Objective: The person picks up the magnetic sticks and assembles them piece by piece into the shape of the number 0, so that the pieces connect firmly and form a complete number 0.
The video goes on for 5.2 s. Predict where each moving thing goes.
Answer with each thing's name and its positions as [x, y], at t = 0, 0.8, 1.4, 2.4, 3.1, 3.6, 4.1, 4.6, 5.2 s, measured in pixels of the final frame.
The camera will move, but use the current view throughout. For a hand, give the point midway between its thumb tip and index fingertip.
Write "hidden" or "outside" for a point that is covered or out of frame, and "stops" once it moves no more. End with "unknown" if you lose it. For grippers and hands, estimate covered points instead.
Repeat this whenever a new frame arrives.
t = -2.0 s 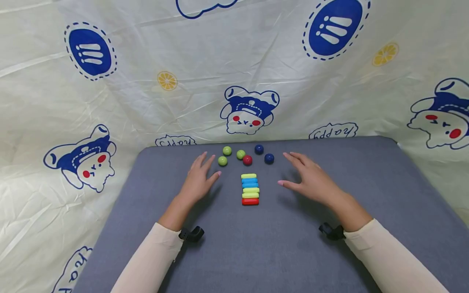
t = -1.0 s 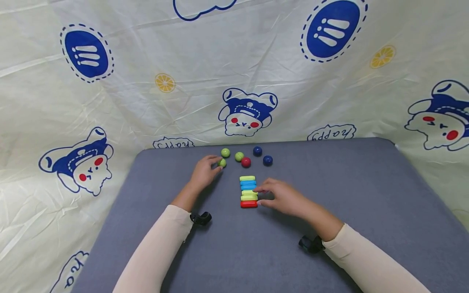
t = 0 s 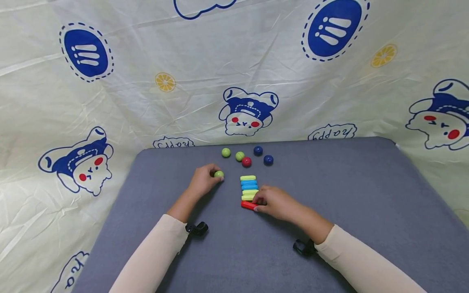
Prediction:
green magnetic ball: [219, 175] [225, 193] [234, 207] [239, 211] stops
left hand: [231, 174] [235, 192] [244, 206] [248, 209] stops
right hand: [262, 205] [264, 208] [266, 207] [266, 209] [267, 206] [275, 188] [285, 170] [278, 158] [276, 160]

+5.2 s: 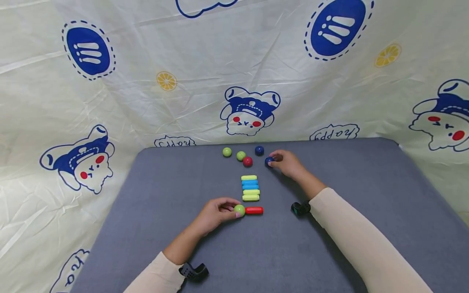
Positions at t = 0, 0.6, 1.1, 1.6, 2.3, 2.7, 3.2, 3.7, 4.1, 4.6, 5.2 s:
dark blue magnetic ball: [270, 161] [272, 177] [275, 194] [270, 206] [269, 209] stops
yellow-green magnetic stick: [251, 198] [251, 198] [251, 198] [251, 198] [251, 198] [251, 198] [251, 198] [251, 198] [251, 198] [251, 198] [234, 201]
left hand: [249, 208] [248, 208] [249, 208] [249, 208] [249, 208] [248, 205] [247, 197] [252, 194] [254, 195] [254, 196] [238, 201]
right hand: [277, 160] [279, 175] [281, 192] [276, 204] [275, 206] [275, 206] [275, 206] [276, 206] [277, 207] [276, 209] [272, 211]

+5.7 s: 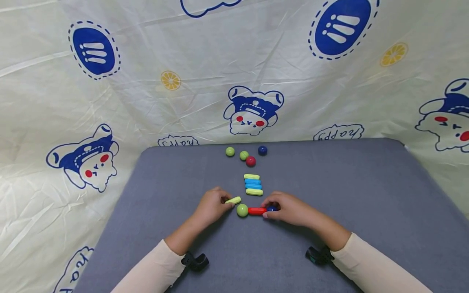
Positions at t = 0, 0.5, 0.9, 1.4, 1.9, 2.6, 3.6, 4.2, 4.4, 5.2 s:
yellow-green magnetic stick: [233, 201] [233, 214] [237, 216] [241, 220] stops
red magnetic ball: [251, 161] [251, 161] [251, 161] [251, 161] [251, 161] [251, 161] [251, 162] [256, 164] [261, 166] [286, 190]
left hand: [241, 203] [240, 216] [245, 217] [251, 217] [250, 214] [251, 210] stops
right hand: [270, 210] [272, 205] [271, 205] [271, 203] [270, 204] [271, 190] [259, 159] [263, 163] [268, 164] [292, 188]

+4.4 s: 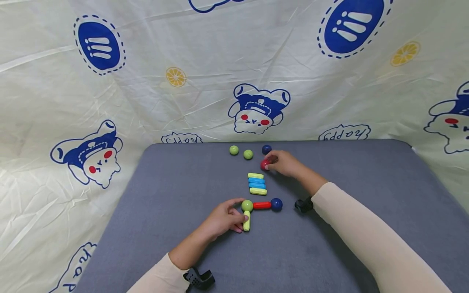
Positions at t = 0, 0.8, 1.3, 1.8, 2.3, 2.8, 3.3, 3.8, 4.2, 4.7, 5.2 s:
red magnetic ball: [265, 165] [290, 191] [292, 213] [267, 229] [249, 234] stops
left hand: [255, 209] [256, 208] [256, 207] [257, 205] [256, 205] [256, 205] [256, 205] [256, 205] [256, 202] [260, 190] [268, 190]
right hand: [273, 163] [296, 189] [297, 211] [274, 228] [258, 230] [265, 218] [277, 200] stops

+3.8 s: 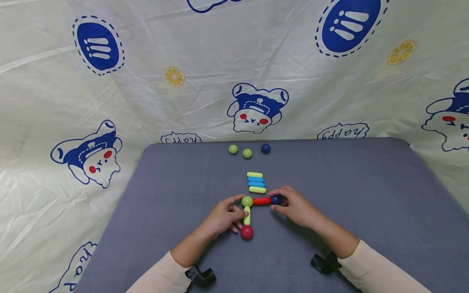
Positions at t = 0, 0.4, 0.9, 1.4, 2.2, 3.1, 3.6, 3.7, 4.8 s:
green magnetic ball: [248, 202] [248, 202] [248, 202] [248, 202] [247, 200] [247, 191] stops
red magnetic stick: [262, 201] [261, 201] [262, 201] [261, 201] [260, 200] [261, 191] stops
dark blue magnetic ball: [276, 200] [275, 199] [276, 199] [275, 199] [275, 198] [275, 189] stops
yellow-green magnetic stick: [247, 216] [246, 215] [247, 214] [247, 214] [247, 215] [247, 204] stops
red magnetic ball: [247, 233] [247, 233] [247, 233] [247, 233] [248, 231] [247, 219] stops
yellow-green magnetic stick: [257, 190] [257, 190] [258, 190] [258, 189] [252, 180] [238, 213] [243, 233] [244, 233] [247, 234]
left hand: [256, 204] [255, 201] [260, 189] [267, 188] [260, 180] [248, 209] [252, 230] [253, 230] [256, 231]
right hand: [277, 200] [276, 199] [276, 198] [277, 198] [273, 198] [273, 190] stops

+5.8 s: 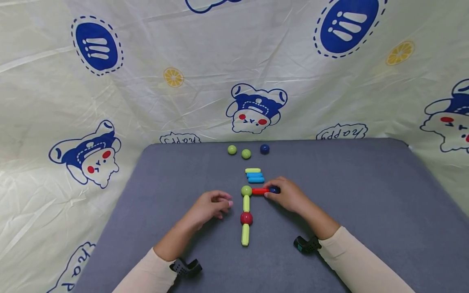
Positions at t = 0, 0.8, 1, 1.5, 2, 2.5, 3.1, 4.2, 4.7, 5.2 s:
green magnetic ball: [232, 150] [232, 150] [232, 150] [232, 150] [230, 154] [228, 163] [224, 181] [232, 233] [239, 251] [245, 252]
left hand: [240, 200] [242, 157] [240, 151] [242, 147] [240, 153] [238, 162] [236, 179] [244, 231] [249, 248] [253, 247]

